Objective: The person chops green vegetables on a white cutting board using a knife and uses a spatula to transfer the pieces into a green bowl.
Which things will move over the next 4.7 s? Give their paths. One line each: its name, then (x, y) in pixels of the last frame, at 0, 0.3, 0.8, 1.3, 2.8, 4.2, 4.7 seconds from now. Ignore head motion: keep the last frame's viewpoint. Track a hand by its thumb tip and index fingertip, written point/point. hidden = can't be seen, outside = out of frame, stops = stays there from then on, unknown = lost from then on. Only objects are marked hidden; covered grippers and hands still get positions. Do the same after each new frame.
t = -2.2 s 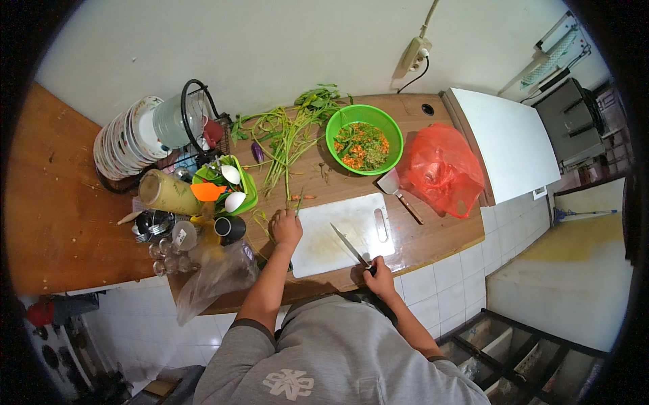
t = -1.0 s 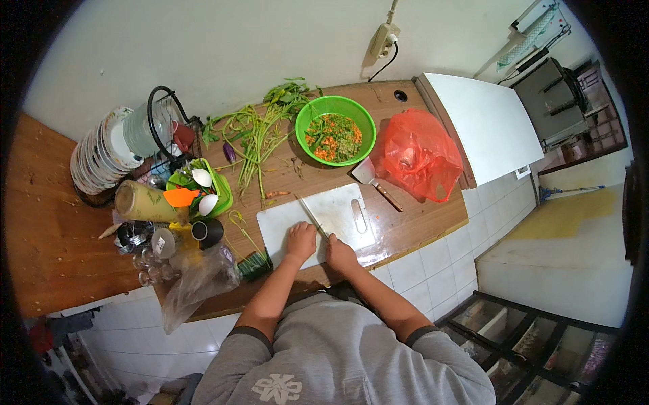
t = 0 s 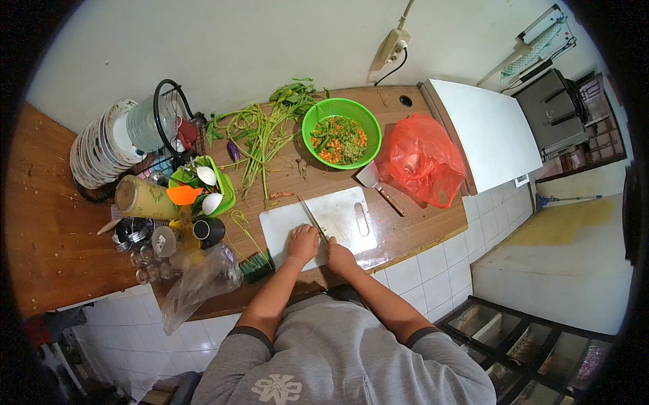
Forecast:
kitchen knife with black handle: (315, 223) (316, 222) (317, 223) (310, 222) (309, 232) (339, 229) (331, 234)
green vegetable stem: hidden hidden (312, 239) (310, 236) hidden (310, 244) (306, 252)
left hand: (317, 236)/(316, 235) (318, 237)/(316, 235) (312, 241)/(312, 238) (310, 244)/(309, 242) (310, 244)/(309, 244) (319, 253)/(317, 249) (309, 261)/(303, 256)
right hand: (329, 248)/(333, 245) (328, 247)/(332, 244) (328, 248)/(333, 245) (324, 248)/(326, 243) (323, 259)/(325, 251) (358, 248)/(358, 243) (350, 254)/(348, 244)

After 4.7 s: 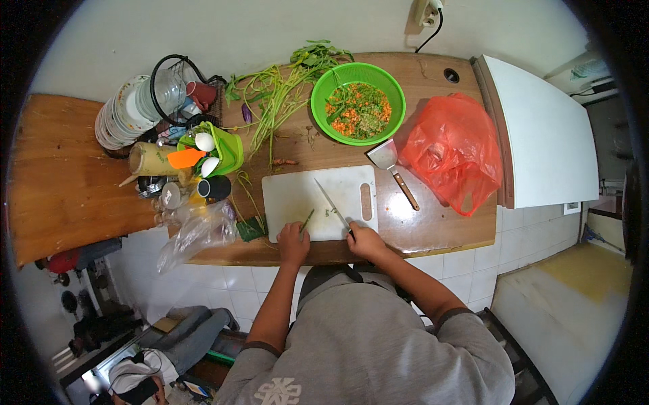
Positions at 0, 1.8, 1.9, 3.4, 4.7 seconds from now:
kitchen knife with black handle: (335, 210) (330, 196) (331, 197) (319, 206) (327, 206)
left hand: (306, 232)/(301, 226) (327, 219)/(330, 212) (327, 217)/(329, 211) (294, 203)/(291, 187) (293, 215)/(299, 204)
right hand: (349, 235)/(351, 224) (339, 225)/(345, 220) (339, 226)/(346, 221) (322, 234)/(330, 231) (330, 233)/(338, 229)

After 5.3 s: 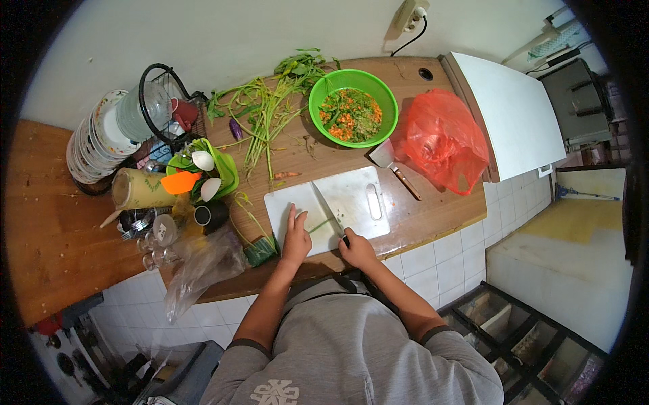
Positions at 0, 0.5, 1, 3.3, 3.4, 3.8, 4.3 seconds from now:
left hand: (303, 229)/(306, 212) (320, 231)/(318, 222) (313, 229)/(312, 228) unknown

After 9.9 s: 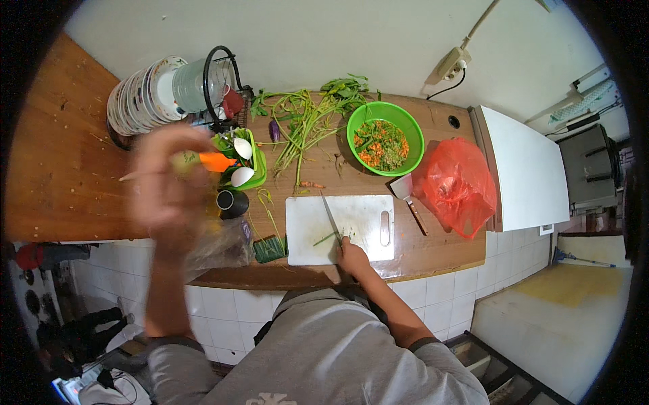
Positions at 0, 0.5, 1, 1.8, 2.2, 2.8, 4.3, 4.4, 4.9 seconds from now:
kitchen knife with black handle: (334, 223) (328, 226) (326, 225) (325, 225) (320, 219) (320, 221) (321, 224) stops
left hand: (190, 171)/(184, 164) (321, 243)/(324, 237) (320, 247)/(325, 241) (319, 244)/(325, 240) (318, 245)/(325, 240) (317, 245)/(323, 241) (318, 241)/(319, 238) stops

